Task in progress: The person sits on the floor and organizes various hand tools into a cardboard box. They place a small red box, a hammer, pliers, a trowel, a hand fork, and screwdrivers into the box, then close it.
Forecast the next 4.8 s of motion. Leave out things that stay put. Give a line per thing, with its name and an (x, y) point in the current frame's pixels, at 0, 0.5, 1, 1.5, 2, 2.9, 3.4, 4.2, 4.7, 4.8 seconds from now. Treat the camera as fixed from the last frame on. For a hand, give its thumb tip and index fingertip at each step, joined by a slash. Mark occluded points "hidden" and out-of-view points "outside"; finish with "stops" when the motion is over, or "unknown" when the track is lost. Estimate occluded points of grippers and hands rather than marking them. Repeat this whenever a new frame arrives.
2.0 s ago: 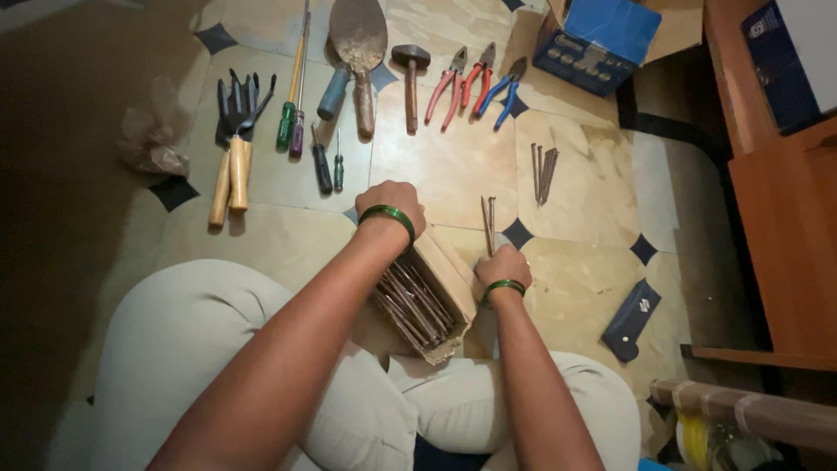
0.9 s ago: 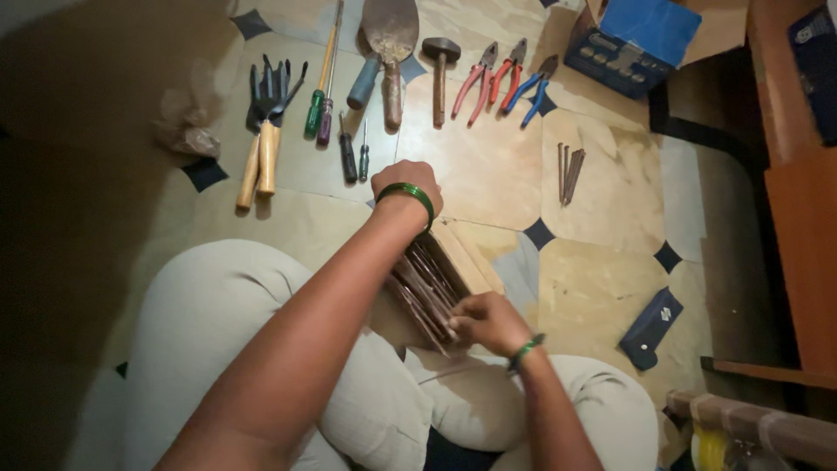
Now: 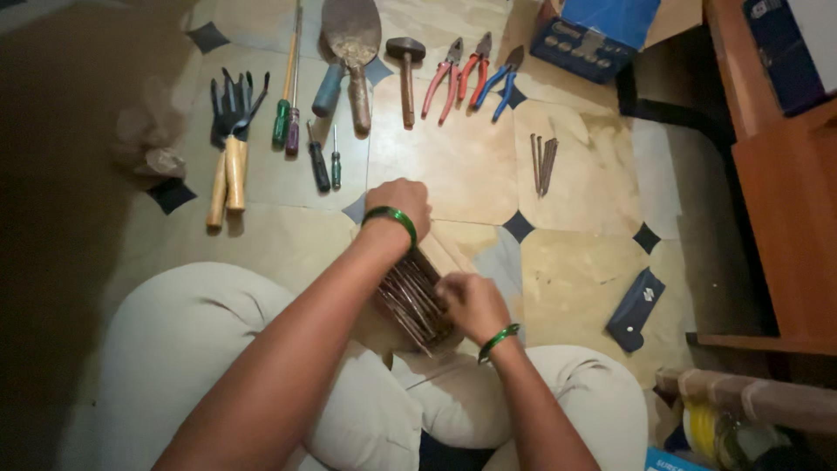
bunch of long rusty nails: (543, 164) (543, 164) (543, 164) (543, 164) (535, 150) (500, 227) (495, 223) (496, 235) stops
left hand: (430, 209)/(417, 209) (532, 280)/(521, 264) (475, 169)/(464, 202) (455, 142)/(456, 177) (442, 130)/(432, 126) (450, 145)/(438, 134) (458, 169)/(444, 148) (436, 155)/(420, 139) (420, 146)/(404, 132) (421, 146)/(403, 131)
right hand: (447, 292)/(443, 294) (507, 237)/(447, 210) (548, 228)/(524, 227) (521, 200)/(528, 186) (528, 171)/(531, 163) (520, 265)/(528, 249) (500, 252)/(510, 245) (512, 243)/(518, 239) (425, 313)/(429, 303) (427, 309)/(429, 299)

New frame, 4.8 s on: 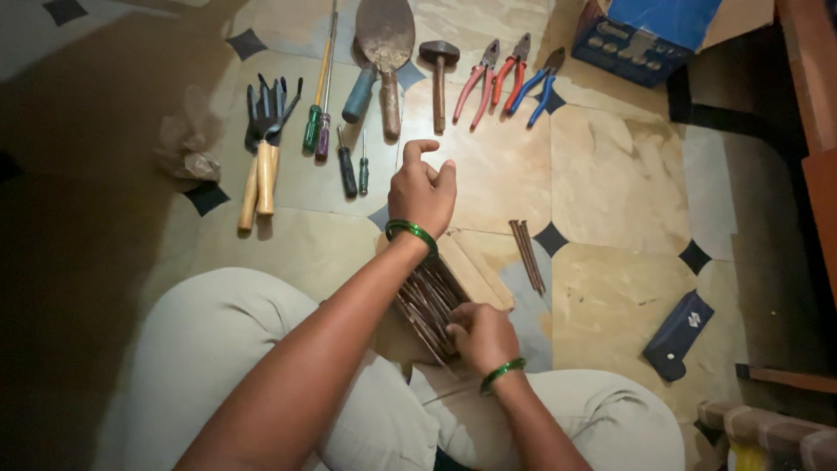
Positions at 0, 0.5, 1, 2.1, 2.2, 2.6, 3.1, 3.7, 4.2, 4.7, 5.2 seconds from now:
bunch of long rusty nails: (527, 255) (527, 255) (527, 255) (523, 244) (522, 245) (520, 252) (520, 252) (520, 252) (520, 252) (513, 249) (505, 244)
left hand: (450, 164)/(433, 148) (452, 164)/(436, 147) (459, 172)/(454, 171) (468, 178)/(464, 179) (468, 178)/(464, 180) (465, 175)/(460, 176) (455, 167)/(453, 169) (456, 171)/(451, 172) (462, 178)/(458, 180) (466, 178)/(462, 179) (455, 171)/(453, 173)
right hand: (451, 328)/(454, 317) (463, 325)/(456, 318) (545, 266)/(550, 260) (533, 266)/(538, 266) (533, 265)/(540, 265) (534, 267)/(545, 271) (458, 323)/(458, 328) (495, 295)/(489, 286) (542, 265)/(548, 259) (518, 272)/(525, 273) (510, 269)/(512, 268)

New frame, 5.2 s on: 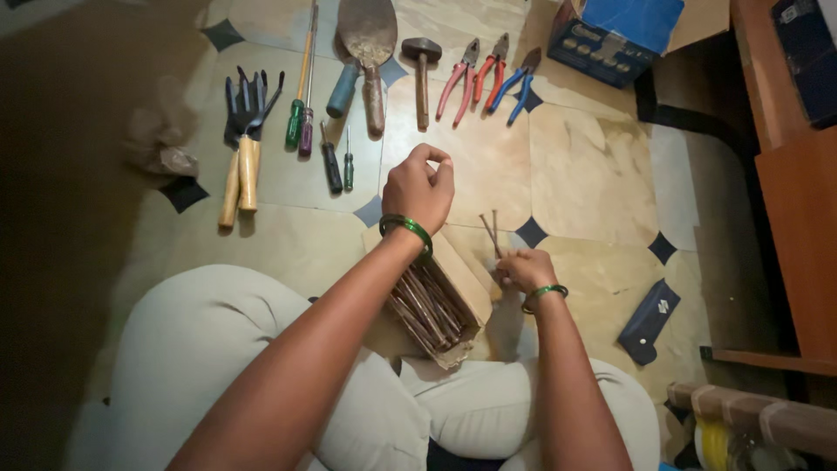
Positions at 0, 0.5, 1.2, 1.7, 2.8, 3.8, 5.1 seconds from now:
red cardboard nail box: (434, 301) (434, 301) (441, 292) (439, 293) (439, 284) (442, 287) (452, 258)
bunch of long rusty nails: (493, 237) (421, 294) hidden hidden hidden hidden hidden
dark blue pouch: (649, 321) (649, 321) (656, 316) (652, 308) (433, 299) (439, 305) (455, 278)
left hand: (447, 164)/(444, 166) (448, 159)/(444, 161) (417, 253)/(397, 220) (413, 243)/(406, 236) (412, 276)/(400, 251) (422, 245)/(421, 241) (413, 215)/(406, 207)
right hand: (497, 262)/(498, 261) (444, 309)/(440, 308) (643, 286)/(647, 291) (631, 304)/(669, 313) (469, 312)/(453, 286) (471, 292)/(472, 289) (496, 256)/(507, 245)

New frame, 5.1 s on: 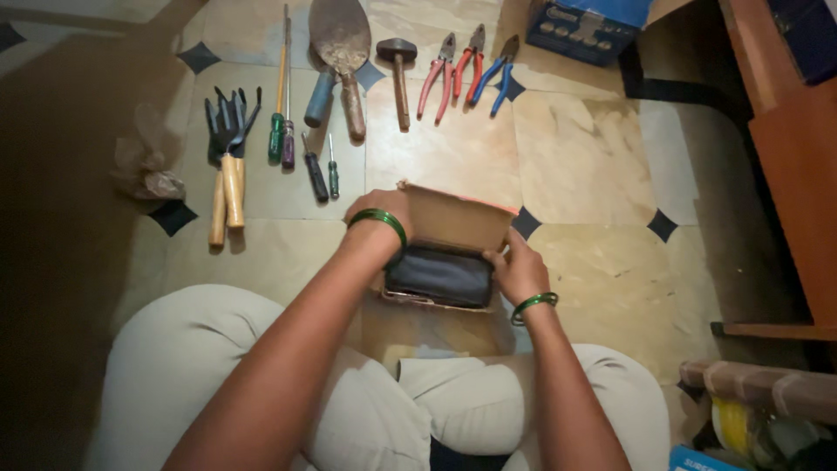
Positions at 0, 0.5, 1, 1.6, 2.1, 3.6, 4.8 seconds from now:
left hand: (400, 220)/(394, 213) (398, 235)/(377, 185) (383, 242)/(373, 216) (380, 292)/(380, 246) (387, 298)/(389, 238) (399, 289)/(410, 218) (400, 285)/(415, 227)
right hand: (488, 254)/(499, 242) (515, 226)/(492, 245) (499, 225)/(480, 242) (450, 309)/(441, 255) (448, 307)/(431, 262) (421, 306)/(427, 243) (425, 309)/(451, 234)

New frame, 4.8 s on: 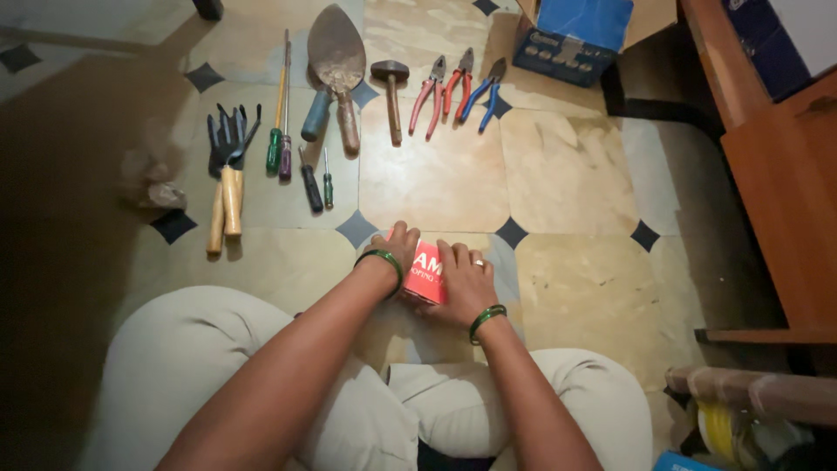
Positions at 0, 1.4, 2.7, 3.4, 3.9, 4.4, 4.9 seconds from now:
red cardboard nail box: (425, 272) (429, 269) (433, 267) (442, 257) (615, 230) (661, 294) (652, 291)
left hand: (395, 288)/(410, 232) (405, 281)/(414, 236) (401, 282)/(412, 232) (422, 269)/(434, 216) (446, 209)/(439, 161) (448, 229)/(445, 215) (463, 223)/(461, 217)
right hand: (420, 311)/(444, 238) (435, 310)/(443, 235) (433, 309)/(443, 236) (429, 282)/(457, 232) (590, 251)/(663, 232) (638, 293)/(718, 324) (560, 156)/(595, 126)

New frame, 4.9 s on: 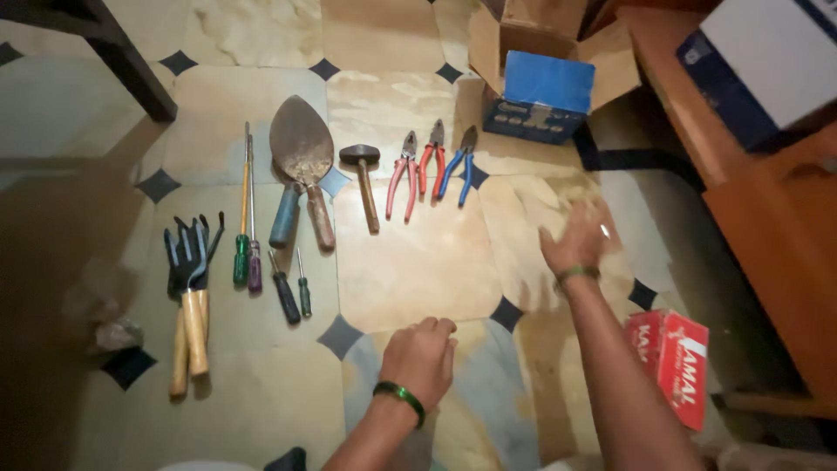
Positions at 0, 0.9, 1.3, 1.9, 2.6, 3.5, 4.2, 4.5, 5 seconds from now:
open cardboard box with blue print: (543, 81) (545, 94) (543, 169) (492, 330) (442, 349) (427, 355) (424, 346) (424, 348) (437, 355)
two small screwdrivers, black and green: (294, 293) (294, 293) (294, 293) (294, 293) (294, 293) hidden hidden (272, 297) (397, 306)
left hand: (454, 341)/(452, 332) (433, 340)/(432, 335) (410, 312)/(411, 307) (416, 318)/(396, 303) (400, 419)/(361, 345) (266, 286)/(242, 275) (302, 293)/(284, 263) (283, 271)/(257, 257) (407, 343)/(373, 302)
right hand: (542, 233)/(574, 202) (529, 139)/(536, 129) (600, 226)/(602, 211) (566, 373)/(567, 353) (486, 427)/(512, 325) (467, 349)/(515, 305) (457, 366)/(498, 306) (458, 380)/(495, 310) (438, 369)/(468, 312)

